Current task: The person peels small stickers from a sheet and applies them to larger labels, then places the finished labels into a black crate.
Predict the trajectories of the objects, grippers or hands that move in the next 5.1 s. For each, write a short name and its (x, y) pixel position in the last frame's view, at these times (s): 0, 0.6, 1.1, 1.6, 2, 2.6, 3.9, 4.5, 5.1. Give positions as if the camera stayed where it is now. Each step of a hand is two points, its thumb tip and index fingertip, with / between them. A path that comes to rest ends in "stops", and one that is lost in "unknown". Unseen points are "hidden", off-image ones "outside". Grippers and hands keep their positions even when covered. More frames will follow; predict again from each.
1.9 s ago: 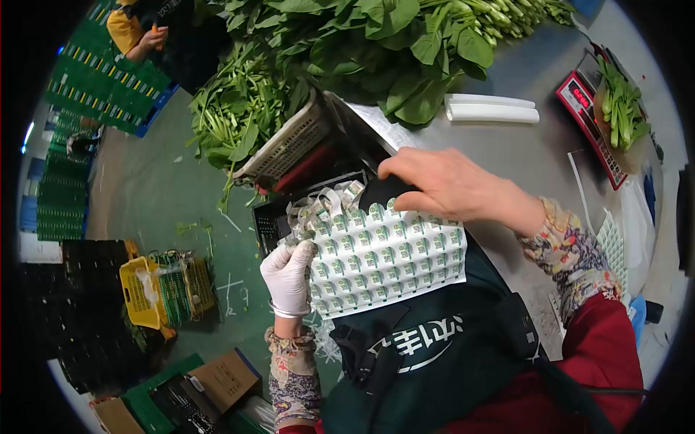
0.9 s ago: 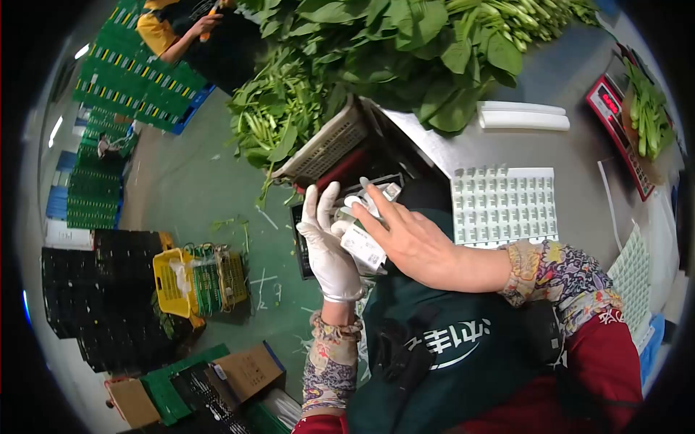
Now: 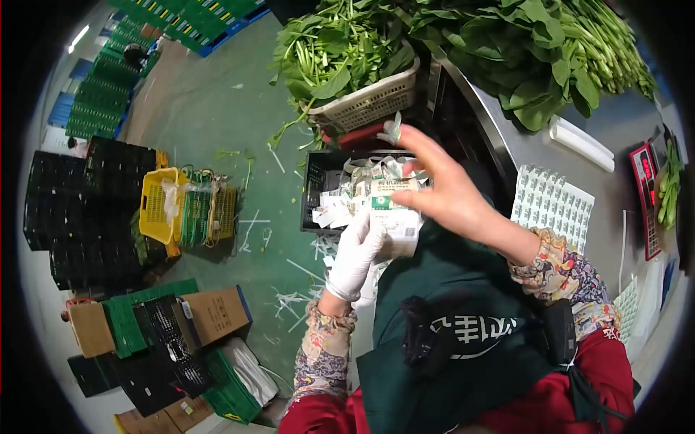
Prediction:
sheet of small round stickers: (552, 208) (552, 208) (552, 208) (552, 208) (552, 208) (552, 208) (520, 256) (499, 198) (543, 227)
long strip of green and white labels: (394, 212) (390, 205) (393, 233) (393, 238) (397, 214) (399, 223) (502, 174) (489, 203) (503, 189)
small round stickers: (390, 130) (385, 154) (378, 174) (394, 202) (413, 138) hidden hidden hidden hidden
small round stickers: hidden hidden hidden hidden hidden hidden hidden (519, 147) (520, 164)
left hand: (382, 220)/(389, 206) (379, 214)/(382, 204) (368, 210)/(375, 208) (370, 215)/(377, 211) (390, 224)/(389, 204) (380, 215)/(384, 211) (516, 202)/(524, 188) (501, 168)/(503, 165) (496, 160)/(492, 140)
right hand: (400, 193)/(396, 133) (402, 220)/(395, 153) (399, 231)/(388, 173) (398, 214)/(402, 213) (402, 188)/(415, 160) (414, 225)/(435, 226) (535, 199)/(539, 191) (531, 193)/(539, 146) (533, 206)/(523, 166)

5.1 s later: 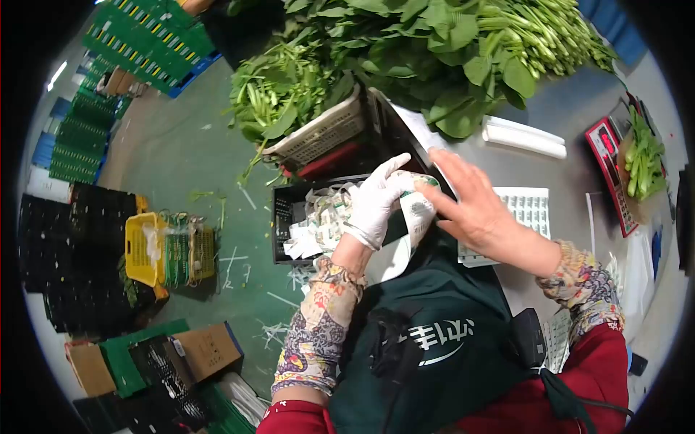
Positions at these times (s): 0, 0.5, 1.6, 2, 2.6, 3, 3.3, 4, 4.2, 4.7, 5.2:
long strip of green and white labels: (416, 206) (300, 254) (307, 406) (245, 416) (350, 204) (281, 212) (273, 222) (298, 245) (303, 251) (313, 255) (304, 262)
small round stickers: (421, 180) (259, 206) hidden hidden hidden (304, 154) (259, 188) (284, 167) (295, 178) (292, 194) (280, 220)
left hand: (407, 178)/(408, 158) (267, 272)/(258, 247) outside outside (290, 207)/(301, 191) (266, 359)/(263, 356) (265, 310)/(247, 299) (286, 280)/(296, 275) (288, 271)/(297, 260) (304, 266)/(308, 252) (290, 257)/(302, 249)
right hand: (450, 217)/(416, 182) (301, 204)/(270, 198) (331, 118)/(320, 112) (332, 135)/(323, 127) (380, 137)/(371, 128) (332, 167)/(311, 156) (294, 199)/(268, 188) (319, 181)/(299, 168) (322, 206)/(304, 180) (315, 249)/(296, 196) (306, 269)/(290, 223)

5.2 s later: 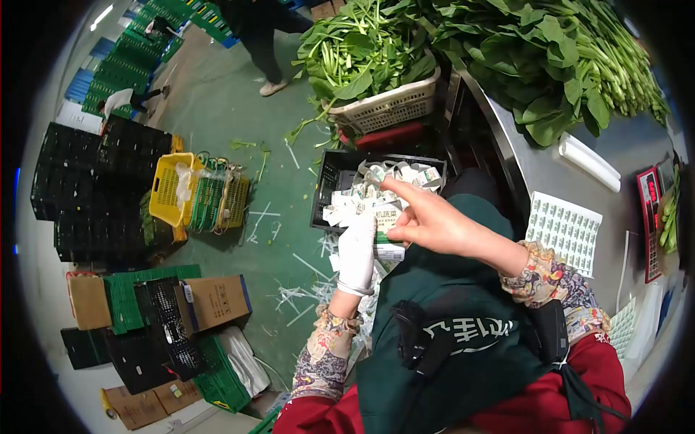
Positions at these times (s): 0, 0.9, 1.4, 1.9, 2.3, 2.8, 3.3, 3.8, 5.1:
sheet of small round stickers: (563, 232) (563, 232) (563, 232) (563, 232) (563, 232) (563, 232) (559, 236) (505, 241) (508, 244)
long strip of green and white labels: (387, 228) (387, 236) (388, 227) (393, 240) (413, 212) (401, 216) (404, 218) (437, 183) (478, 168)
small round stickers: (375, 177) (383, 195) (409, 174) (393, 222) (437, 133) hidden hidden hidden hidden
left hand: (370, 219)/(381, 214) (370, 221)/(377, 216) (379, 231)/(388, 229) (378, 223)/(387, 222) (405, 243)/(407, 231) (385, 227)/(390, 226) (385, 208)/(387, 213) (466, 218)/(461, 186) (455, 190)/(455, 201)
right hand: (393, 234)/(383, 183) (394, 245)/(390, 198) (409, 191)/(411, 177) (399, 233)/(402, 211) (419, 186)/(427, 154) (424, 230)/(438, 238) (562, 207)/(569, 193) (506, 194)/(508, 188) (572, 215)/(571, 226)

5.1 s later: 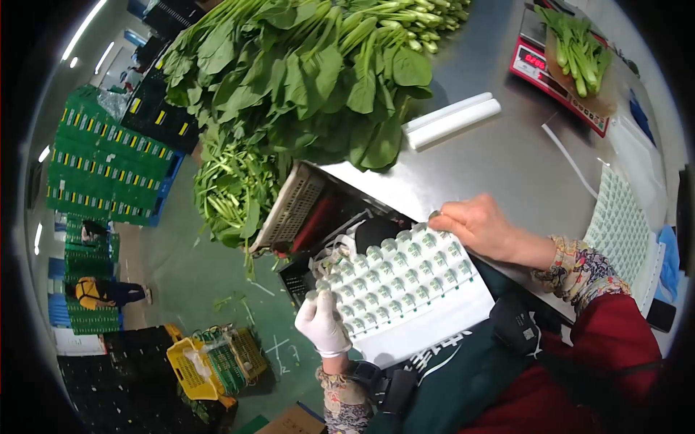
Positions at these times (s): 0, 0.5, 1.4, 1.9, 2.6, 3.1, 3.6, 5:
sheet of small round stickers: (404, 288) (444, 246) (455, 201) stops
long strip of green and white labels: (331, 257) (350, 250) (322, 300) (324, 326) (332, 333) (333, 332) (322, 323) (339, 310)
small round stickers: (434, 215) (436, 197) (299, 263) (289, 291) (298, 297) (302, 311) (316, 298) hidden
left hand: (324, 291)/(332, 296) (380, 232)/(386, 237) (289, 310)/(285, 289) (316, 324)/(322, 317) (316, 329)/(324, 326) (320, 326)/(326, 322) (320, 331)/(330, 323) (317, 315)/(327, 310)
right hand: (432, 224)/(447, 226) (448, 207)/(444, 190) (339, 288)/(311, 269) (326, 323)/(297, 299) (334, 332)/(302, 293) (334, 342)/(311, 306) (323, 308)/(321, 297) (364, 278)/(369, 263)

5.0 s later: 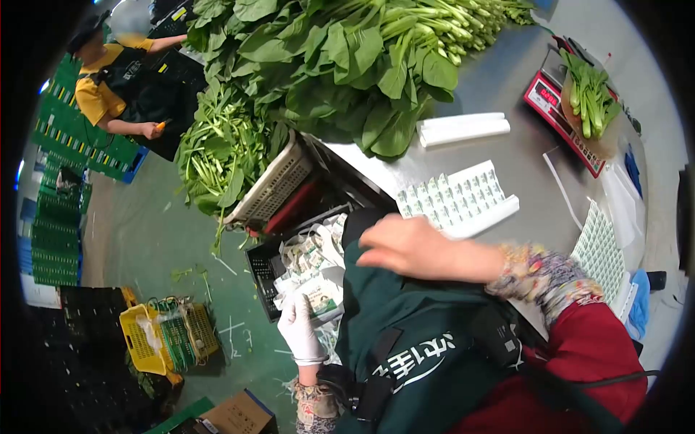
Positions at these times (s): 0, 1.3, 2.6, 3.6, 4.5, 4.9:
sheet of small round stickers: (456, 202) (472, 236) (468, 171) stops
long strip of green and white labels: (320, 295) (369, 223) (318, 290) (299, 319) (312, 325) (299, 317)
small round stickers: hidden hidden (287, 227) (267, 252) (281, 290) (289, 285)
left hand: (297, 297)/(306, 293) (414, 220)/(413, 214) (293, 285)/(296, 271) (295, 323)/(305, 317) (292, 319)/(296, 312) (293, 320)/(302, 311)
right hand: (364, 261)/(371, 245) (446, 206)/(446, 203) (328, 271)/(291, 253) (296, 306)/(274, 257) (308, 327)/(290, 285) (295, 300)/(295, 290)

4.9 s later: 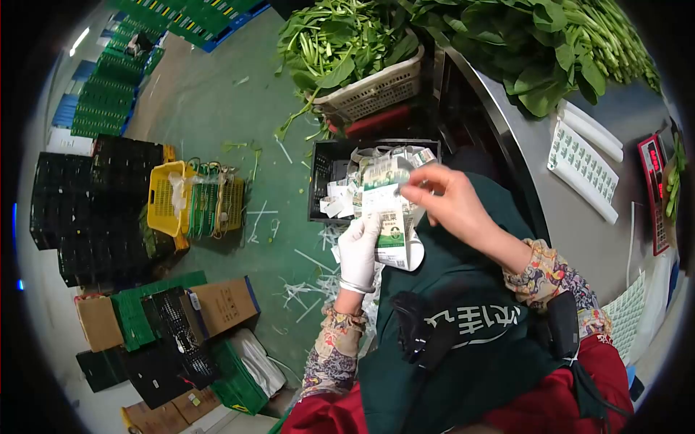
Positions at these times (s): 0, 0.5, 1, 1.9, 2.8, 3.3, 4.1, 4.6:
sheet of small round stickers: (583, 169) (583, 169) (583, 169) (581, 167) (488, 204) (504, 192) (564, 207) (570, 213)
long strip of green and white labels: (389, 217) (397, 210) (369, 200) (390, 214) (422, 224) (431, 220) (524, 186) (492, 154)
small round stickers: (403, 176) (411, 143) hidden hidden hidden hidden hidden hidden
left hand: (378, 218)/(388, 213) (387, 219)/(397, 204) (356, 198)/(359, 193) (368, 197)/(377, 202) (419, 174)/(422, 177) (433, 181)/(431, 161) (548, 157)/(543, 162) (549, 154)/(539, 160)
right hand: (403, 194)/(404, 185) (400, 199)/(412, 164) (392, 215)/(398, 225) (583, 146)/(588, 139) (604, 310)/(603, 292) (564, 194)/(558, 172) (623, 200)/(619, 192) (605, 198)/(604, 194)

